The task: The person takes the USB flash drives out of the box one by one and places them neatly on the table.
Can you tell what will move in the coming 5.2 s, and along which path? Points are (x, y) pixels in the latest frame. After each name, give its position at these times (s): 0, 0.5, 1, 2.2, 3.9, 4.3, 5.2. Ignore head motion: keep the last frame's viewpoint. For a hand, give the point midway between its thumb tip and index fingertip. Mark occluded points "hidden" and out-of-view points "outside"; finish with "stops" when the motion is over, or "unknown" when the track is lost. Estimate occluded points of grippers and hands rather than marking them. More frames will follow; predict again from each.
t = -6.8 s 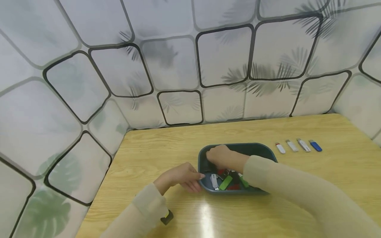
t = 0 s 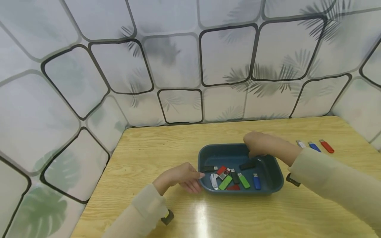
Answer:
black USB flash drive: (248, 165) (248, 165) (246, 167) (252, 155) hidden hidden (293, 170)

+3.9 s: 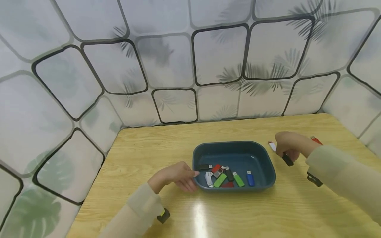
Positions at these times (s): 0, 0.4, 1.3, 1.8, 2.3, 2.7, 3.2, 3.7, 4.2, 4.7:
blue USB flash drive: (251, 178) (251, 178) (251, 178) (251, 178) (251, 178) (251, 178) (251, 178) (250, 179) (251, 178) (245, 171)

